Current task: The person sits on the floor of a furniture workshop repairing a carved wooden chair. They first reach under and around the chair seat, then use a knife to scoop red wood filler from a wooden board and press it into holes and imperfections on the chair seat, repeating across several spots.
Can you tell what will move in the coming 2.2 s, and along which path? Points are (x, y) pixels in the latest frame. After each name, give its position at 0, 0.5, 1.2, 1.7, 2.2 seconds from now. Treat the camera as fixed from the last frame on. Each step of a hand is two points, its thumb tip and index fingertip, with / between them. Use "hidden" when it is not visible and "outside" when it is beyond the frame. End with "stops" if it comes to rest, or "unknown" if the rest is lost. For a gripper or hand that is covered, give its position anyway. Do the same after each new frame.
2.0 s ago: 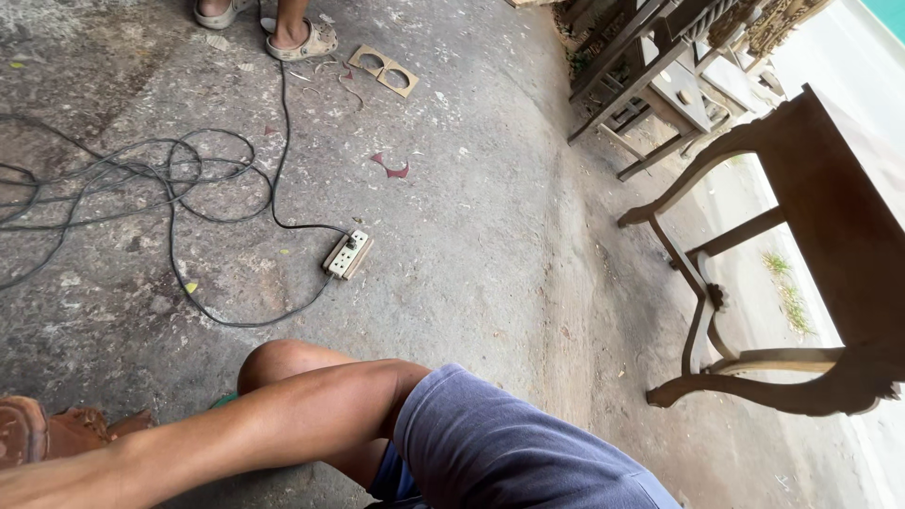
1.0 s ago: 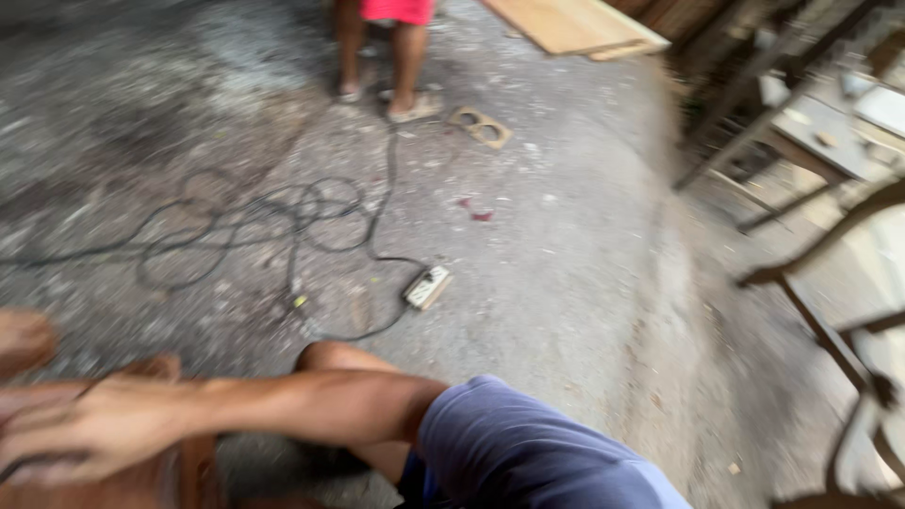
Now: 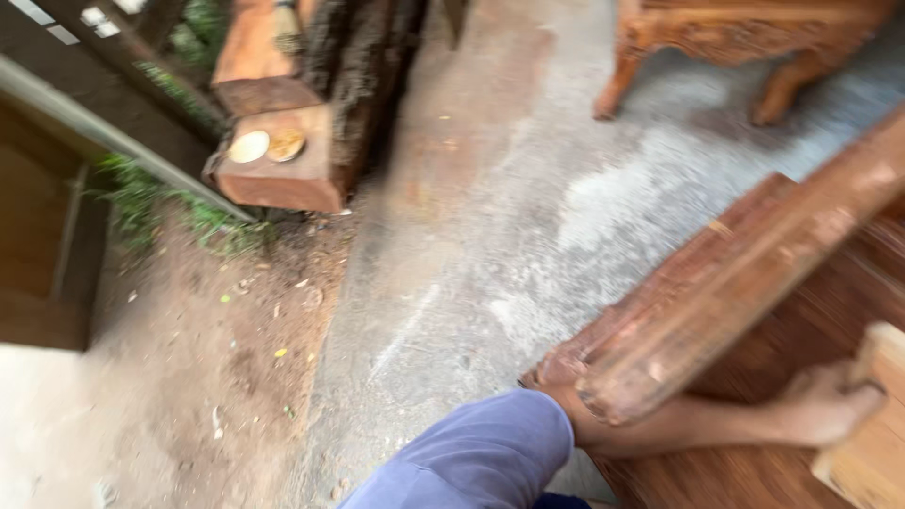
wooden board with red filler: (871, 421) (875, 410) outside outside outside
left hand: (896, 383)/(880, 390) outside/(902, 380) (880, 385)/(896, 385) (865, 358)/(883, 380) (864, 350)/(897, 369)

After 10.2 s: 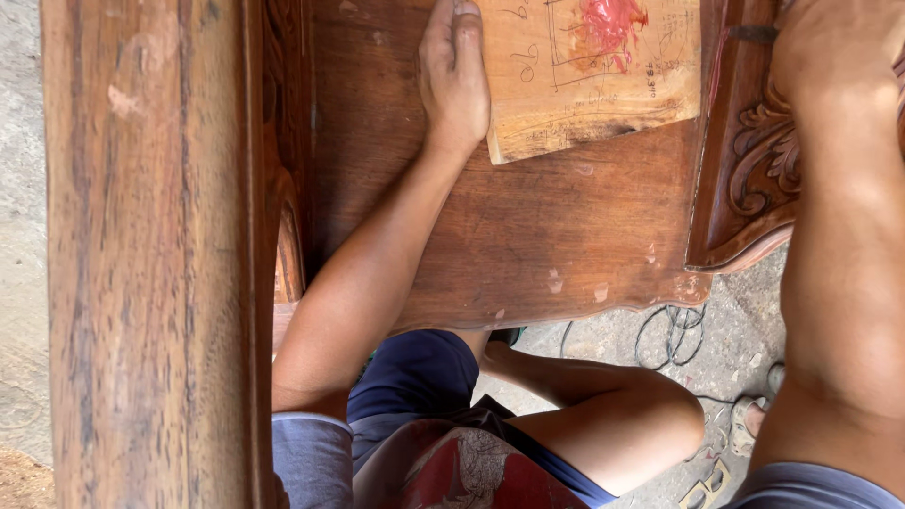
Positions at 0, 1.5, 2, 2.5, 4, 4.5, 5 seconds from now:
wooden board with red filler: (594, 65) (592, 78) (593, 72) (594, 72) (580, 66) (599, 69) (624, 75)
knife with dark handle: (756, 34) (769, 108) (781, 23) hidden (700, 153) (661, 221) (656, 211)
left hand: (465, 5)/(487, 7) (470, 8)/(486, 32) (465, 13)/(486, 23) (466, 14)/(485, 32) (446, 9)/(468, 23) (449, 5)/(465, 23) outside
right hand: (801, 19)/(813, 20) (821, 81)/(810, 79) (813, 60)/(805, 60) unknown

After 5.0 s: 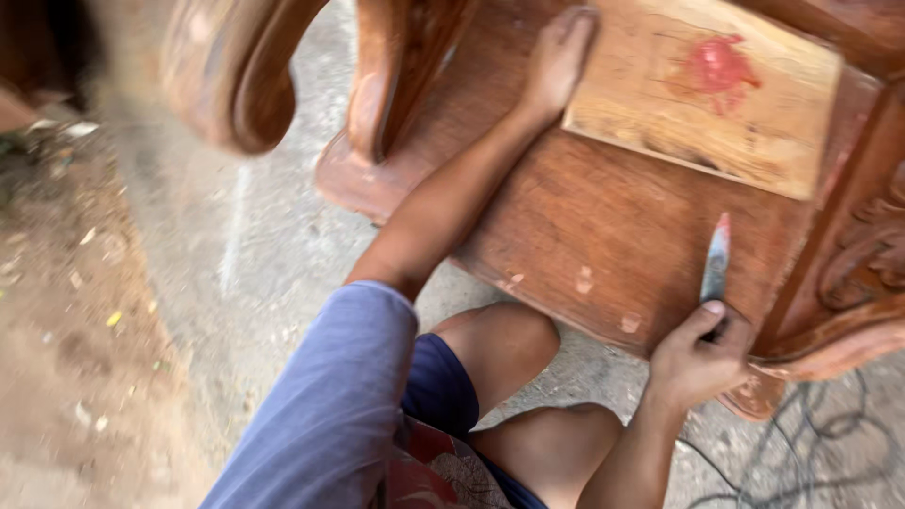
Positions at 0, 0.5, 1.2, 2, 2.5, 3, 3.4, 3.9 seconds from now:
wooden board with red filler: (703, 96) (698, 108) (605, 134) (592, 165) stops
knife with dark handle: (715, 271) (705, 267) (705, 277) (724, 278) (735, 286) (742, 286) (737, 281) (751, 258)
left hand: outside (584, 53)/(568, 51) (479, 132)/(473, 159) (639, 105)/(622, 112) (753, 12)/(744, 21) (704, 200)/(700, 189) (560, 368)/(556, 355) (734, 272)/(732, 272)
right hand: (719, 310)/(717, 310) (709, 307)/(706, 306) (695, 302)/(708, 305) (702, 296)/(718, 302) (714, 302)/(724, 310) (719, 305)/(727, 312) (714, 302)/(725, 307) (723, 311)/(766, 311)

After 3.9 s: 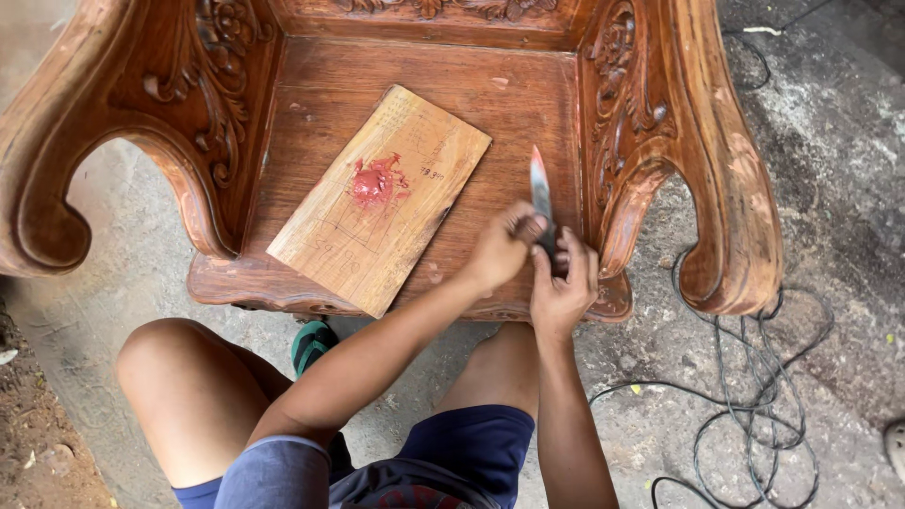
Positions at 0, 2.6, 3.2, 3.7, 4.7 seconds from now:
knife with dark handle: (542, 202) (553, 83) (555, 101) (561, 138) (570, 130)
left hand: (542, 218)/(545, 219) (537, 72)/(539, 74) (534, 96)/(539, 96) (534, 143)/(539, 146) (564, 146)/(565, 142)
right hand: (542, 248)/(566, 233) (561, 253)/(564, 244) stops

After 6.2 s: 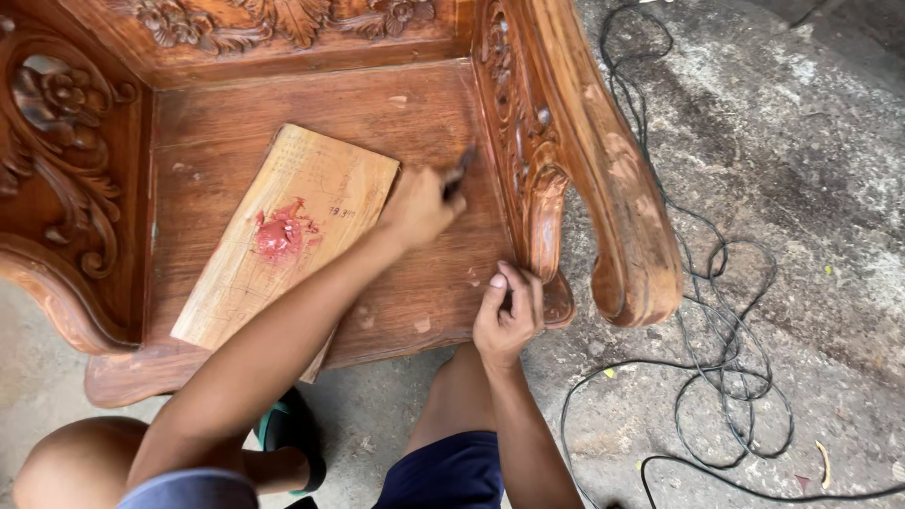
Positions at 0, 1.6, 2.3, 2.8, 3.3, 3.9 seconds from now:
knife with dark handle: (457, 173) (458, 130) (422, 246) (315, 318) (317, 343) (359, 368)
left hand: (455, 202)/(456, 178) (449, 130)/(445, 129) (397, 282)/(394, 271) (308, 363)/(306, 345) (305, 373)/(302, 360) (343, 390)/(343, 376)
right hand: (503, 276)/(505, 261) (504, 277)/(504, 264) (495, 252)/(486, 250) unknown

